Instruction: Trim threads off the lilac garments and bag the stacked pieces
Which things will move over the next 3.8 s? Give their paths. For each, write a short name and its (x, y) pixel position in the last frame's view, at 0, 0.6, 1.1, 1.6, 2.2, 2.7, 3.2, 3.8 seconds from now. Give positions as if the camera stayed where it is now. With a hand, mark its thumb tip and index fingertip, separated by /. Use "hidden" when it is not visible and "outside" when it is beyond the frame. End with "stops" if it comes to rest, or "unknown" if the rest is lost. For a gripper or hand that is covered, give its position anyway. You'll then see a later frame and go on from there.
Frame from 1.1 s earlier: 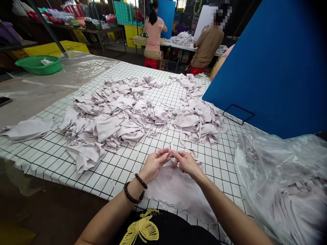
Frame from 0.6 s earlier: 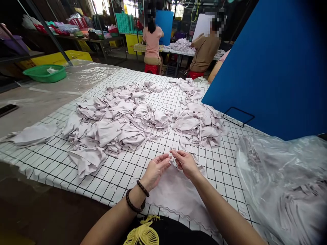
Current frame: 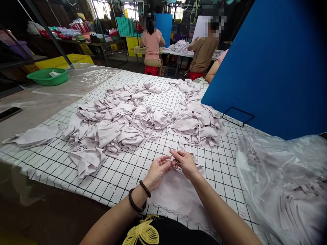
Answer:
left hand: (172, 162)/(169, 158) (171, 163)/(168, 157) (175, 164)/(170, 158) (173, 165)/(167, 158) (172, 172)/(168, 163) (171, 179)/(168, 174) (172, 178)/(168, 176) (171, 180)/(166, 174)
right hand: (172, 152)/(171, 156) (172, 152)/(171, 158) (176, 150)/(173, 155) (171, 162)/(174, 166) (172, 167)/(174, 169) (172, 173)/(175, 177) (173, 176)/(178, 179) (167, 162)/(175, 164)

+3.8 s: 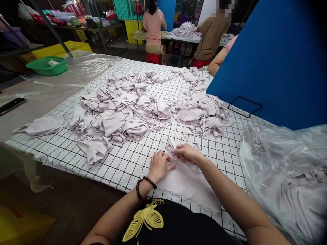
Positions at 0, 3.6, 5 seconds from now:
lilac camisole with scalloped hem: (186, 182) (181, 175) (181, 175)
left hand: (175, 167)/(170, 161) (174, 98)/(174, 104) (168, 128)/(166, 124)
right hand: (172, 150)/(179, 152) (181, 121)/(178, 124) (188, 107)/(191, 103)

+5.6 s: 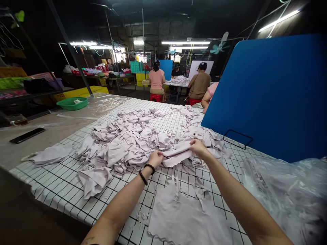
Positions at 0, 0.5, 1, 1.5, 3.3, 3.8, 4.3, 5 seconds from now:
lilac camisole with scalloped hem: (177, 154) (172, 150) (171, 149) (171, 162) (203, 150) (207, 141) (207, 142) (194, 193)
left hand: (163, 158)/(162, 155) (154, 139)/(156, 135) (151, 139)/(154, 140) (144, 144)/(147, 147) (164, 133)/(168, 126) (174, 120)/(173, 122) (178, 123)/(177, 124) (164, 185)/(166, 184)

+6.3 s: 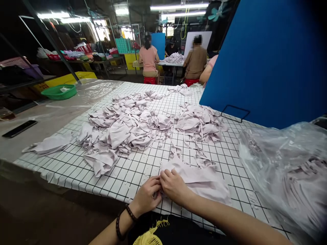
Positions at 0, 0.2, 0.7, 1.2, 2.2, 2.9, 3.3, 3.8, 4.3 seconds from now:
lilac camisole with scalloped hem: (193, 180) (192, 179) (187, 187) (189, 182) (188, 183) (198, 184) (195, 182) (196, 181) (201, 179)
left hand: (159, 193)/(165, 191) (158, 192)/(166, 188) (158, 192)/(165, 187) (158, 192)/(165, 187) (158, 191)/(165, 187) (183, 188)/(187, 175) (221, 184)/(220, 177) (211, 173)/(212, 172) (209, 159)/(207, 151)
right hand: (162, 183)/(162, 181) (165, 178)/(166, 177) (171, 166)/(170, 168) (168, 172)/(168, 173) (188, 168)/(186, 165) (222, 162)/(217, 159) (202, 147)/(205, 147) (219, 133)/(218, 131) (219, 157)/(211, 151)

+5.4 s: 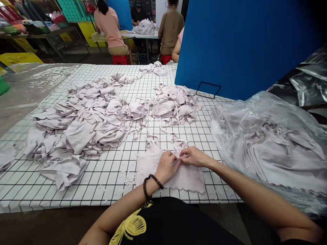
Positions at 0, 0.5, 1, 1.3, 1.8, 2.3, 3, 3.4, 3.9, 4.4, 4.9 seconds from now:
lilac camisole with scalloped hem: (171, 171) (171, 171) (171, 170) (169, 171) (170, 172) (170, 169) (170, 170) (164, 169) (164, 170) (167, 172) (168, 173)
left hand: (180, 162)/(179, 161) (181, 162)/(179, 162) (177, 161)/(178, 156) (165, 160)/(167, 155) (156, 154)/(161, 151) (155, 154)/(158, 147) (151, 152)/(152, 144) (152, 153)/(152, 145) (152, 149)/(151, 142) (153, 150)/(157, 153) (157, 161)/(154, 158)
right hand: (182, 158)/(181, 160) (183, 161)/(182, 162) (187, 139)/(179, 135) (153, 134)/(156, 135) (147, 128)/(149, 126) (155, 115)/(155, 115) (152, 135)/(153, 135) (153, 124)/(158, 129) (151, 135)/(146, 138) (153, 149)/(156, 149) (154, 155)/(158, 156)

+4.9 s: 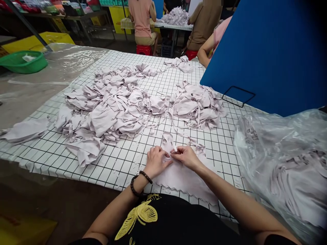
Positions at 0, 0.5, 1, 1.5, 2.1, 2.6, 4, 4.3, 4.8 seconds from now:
lilac camisole with scalloped hem: (183, 176) (184, 176) (184, 176) (186, 175) (180, 171) stops
lilac camisole: hidden hidden hidden hidden hidden (109, 126) (157, 112) (146, 107) (152, 116)
left hand: (172, 161)/(169, 157) (173, 161)/(168, 158) (171, 161)/(168, 159) (172, 162)/(166, 154) (155, 168)/(158, 158) (104, 131)/(105, 126) (146, 139)/(145, 130) (124, 116)/(119, 111) (134, 134)/(133, 119)
right hand: (172, 155)/(174, 156) (172, 157)/(175, 159) (176, 160)/(173, 162) (170, 146)/(175, 147) (153, 137)/(153, 136) (114, 121)/(116, 123) (174, 86)/(176, 89) (169, 99)/(172, 99) (169, 98)/(172, 98)

